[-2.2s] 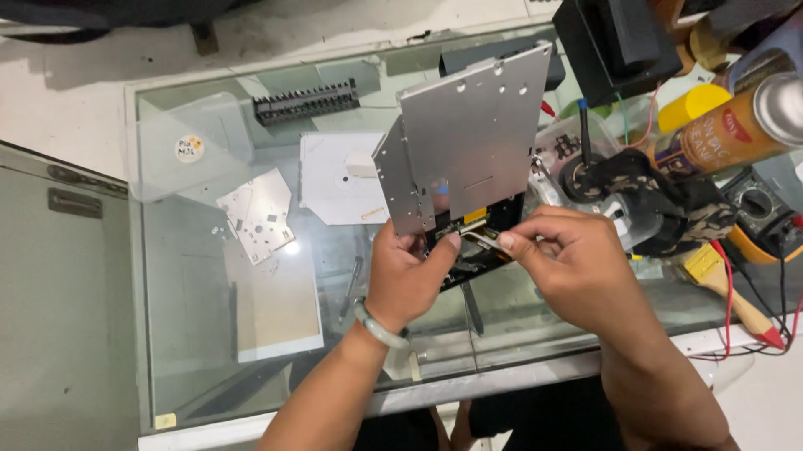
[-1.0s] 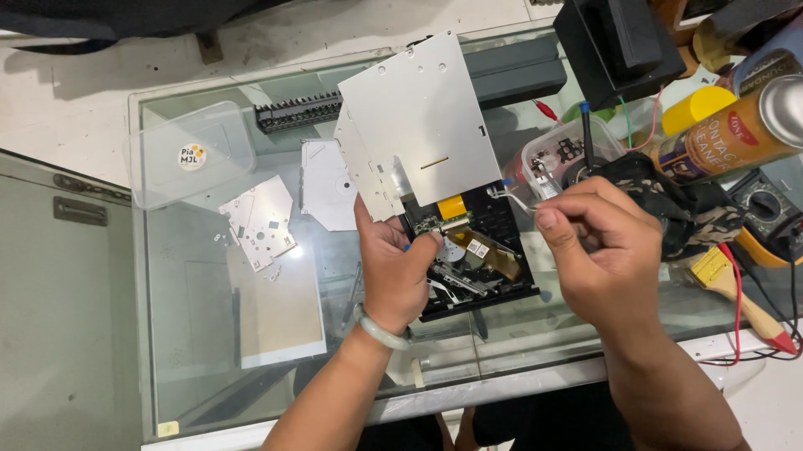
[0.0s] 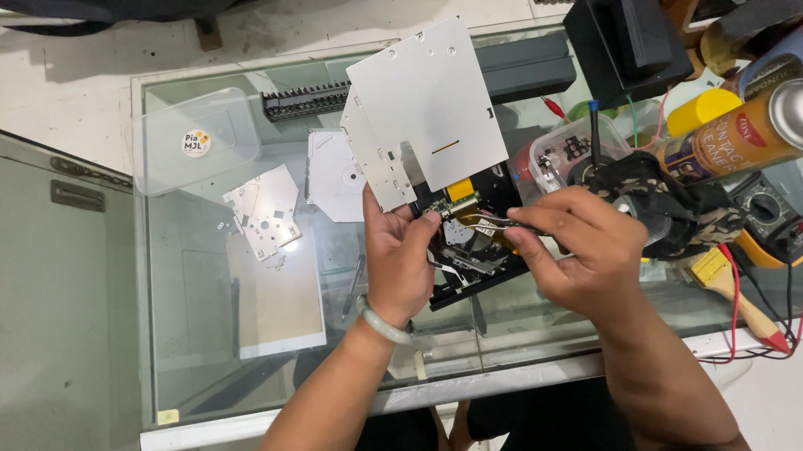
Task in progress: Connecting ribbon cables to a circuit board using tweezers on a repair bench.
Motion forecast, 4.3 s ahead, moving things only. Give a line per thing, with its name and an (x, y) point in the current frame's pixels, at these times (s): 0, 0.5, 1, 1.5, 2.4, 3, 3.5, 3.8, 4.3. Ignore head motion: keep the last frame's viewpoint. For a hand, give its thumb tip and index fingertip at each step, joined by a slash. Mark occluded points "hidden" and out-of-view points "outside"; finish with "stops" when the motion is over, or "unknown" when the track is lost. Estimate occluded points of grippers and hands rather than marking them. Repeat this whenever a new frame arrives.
opened optical drive with silver casing: (440, 163) (442, 161) (439, 160) (442, 161) (451, 165) (468, 169) (475, 172) (473, 172) (468, 168)
curved metal tweezers: (504, 223) (495, 221) (492, 225) (493, 224) (495, 230) (500, 229) (509, 228) (511, 226) (528, 208)
left hand: (430, 215)/(372, 179) (438, 222)/(376, 177) (425, 214)/(382, 163) (430, 215)/(389, 165) (432, 223)/(387, 173) (439, 219)/(390, 180) (446, 219)/(402, 175) (444, 217)/(407, 169) (439, 219)/(393, 181)
right hand: (509, 225)/(514, 215) (498, 222)/(504, 217) (495, 223)/(500, 220) (499, 220)/(499, 220) (494, 234)/(506, 223) (501, 229)/(507, 223) (510, 223)/(518, 218) (514, 221)/(520, 216) (532, 213)/(539, 200)

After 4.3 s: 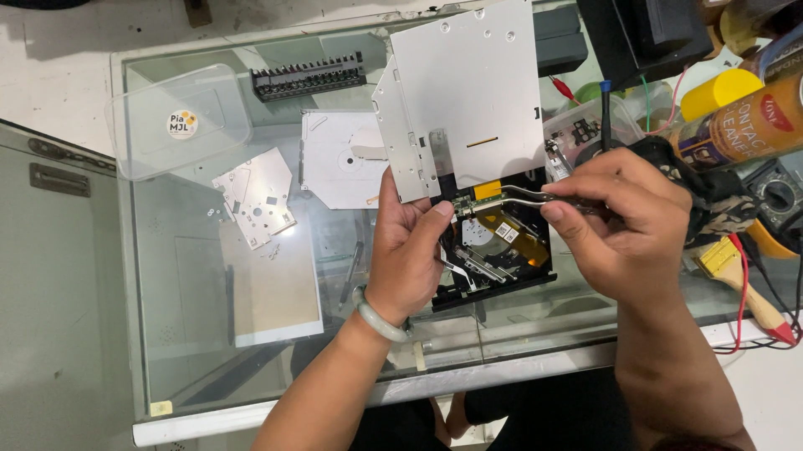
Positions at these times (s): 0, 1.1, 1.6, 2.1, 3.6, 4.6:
opened optical drive with silver casing: (473, 154) (472, 158) (465, 154) (474, 158) (476, 159) (486, 164)
curved metal tweezers: (537, 198) (512, 223) (504, 225) (515, 223) (518, 227) (500, 271)
left hand: (442, 208)/(393, 167) (447, 216)/(405, 158) (439, 213)/(391, 157) (447, 210)/(416, 149) (455, 222)/(392, 164) (464, 214)/(429, 157)
right hand: (542, 203)/(549, 189) (512, 224)/(522, 213) (512, 232)/(521, 216) (524, 227)/(531, 212) (525, 229)/(530, 208) (480, 225)/(489, 225)

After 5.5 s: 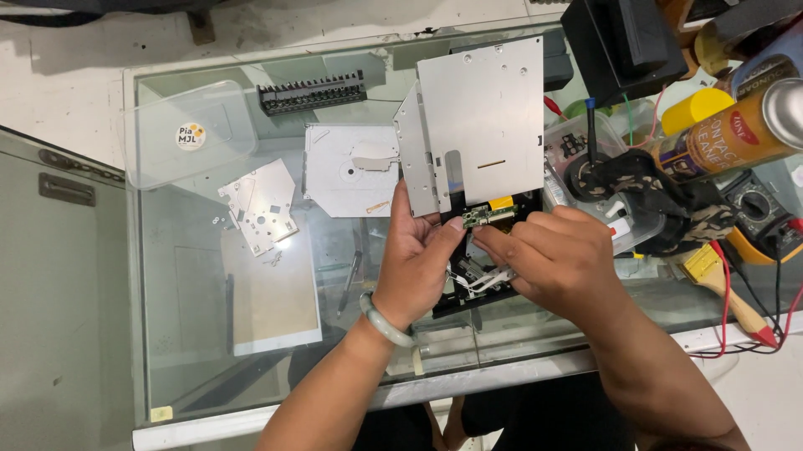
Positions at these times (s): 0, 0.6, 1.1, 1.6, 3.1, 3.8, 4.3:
left hand: (448, 227)/(424, 178) (456, 222)/(427, 162) (461, 221)/(432, 161) (454, 236)/(428, 180) stops

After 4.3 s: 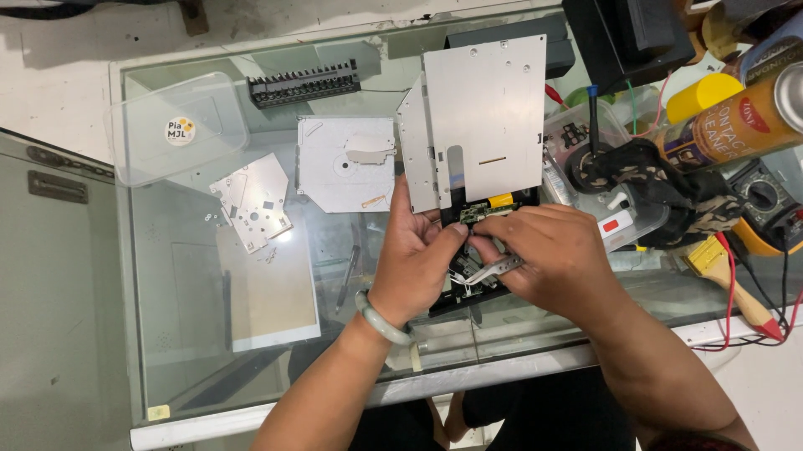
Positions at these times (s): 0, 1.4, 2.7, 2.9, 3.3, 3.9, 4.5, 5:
opened optical drive with silver casing: (479, 172) (481, 172) (482, 176) (478, 177) (469, 169) (461, 165) (465, 166) (468, 168)
curved metal tweezers: (499, 267) (509, 265) (500, 262) (497, 262) (549, 202) (501, 218) stops
left hand: (451, 234)/(421, 172) (462, 224)/(430, 153) (464, 228)/(433, 159) (462, 227)/(431, 161) (453, 221)/(428, 165) stops
right hand: (476, 232)/(477, 231) (483, 231)/(478, 233) (486, 230)/(482, 223) (481, 227)/(478, 223) (568, 219)/(541, 192) (506, 218)/(506, 208) (508, 222)/(506, 212) (513, 222)/(507, 220)

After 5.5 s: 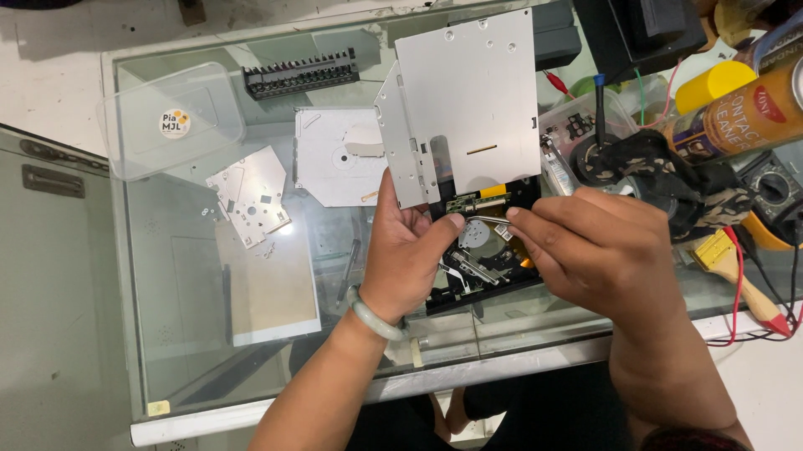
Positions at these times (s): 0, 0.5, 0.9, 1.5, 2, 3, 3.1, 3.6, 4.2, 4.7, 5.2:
opened optical drive with silver casing: (472, 163) (470, 162) (470, 162) (475, 165) (479, 171) (483, 177) (483, 176) (484, 177) (481, 178) (482, 180) (485, 185)
curved metal tweezers: (502, 220) (501, 219) (500, 218) (505, 225) (510, 231) stops
right hand: (516, 217)/(510, 217) (514, 218)/(509, 215) (514, 217)/(508, 217) (517, 224)/(516, 224) (512, 227)/(517, 228) (512, 227)/(519, 230) (511, 227)/(519, 229) (514, 227)/(518, 232) (514, 230)/(517, 234) (513, 231)/(518, 236) (518, 231)/(518, 243)

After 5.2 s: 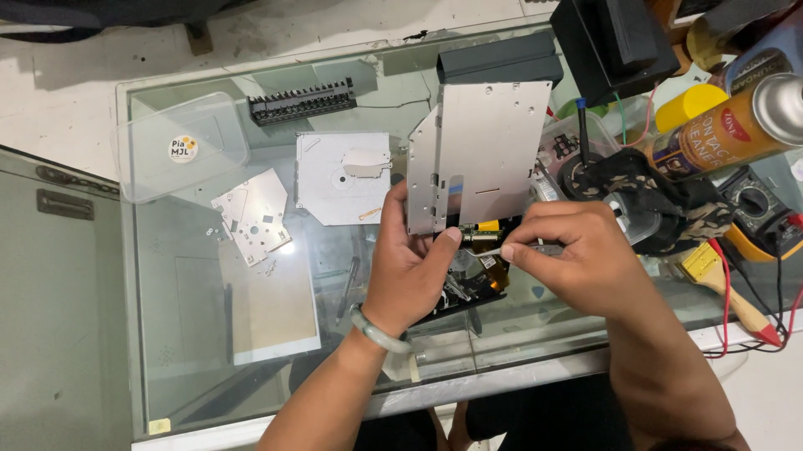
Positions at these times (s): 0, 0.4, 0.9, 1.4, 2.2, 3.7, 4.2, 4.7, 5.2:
opened optical drive with silver casing: (474, 202) (478, 205) (480, 207) (472, 199) (443, 181) stops
curved metal tweezers: (501, 251) (502, 254) (500, 255) (501, 261) (482, 224) (486, 231) stops
left hand: (450, 229)/(433, 182) (452, 235)/(448, 194) (451, 237)/(445, 191) (446, 227)/(428, 179) (424, 210)/(397, 167) (426, 211)/(401, 175) stops
right hand: (506, 244)/(507, 256) (509, 248)/(506, 261) (507, 249)/(504, 262) (501, 263)/(503, 259) (485, 226)/(492, 224) (487, 227)/(484, 232) stops

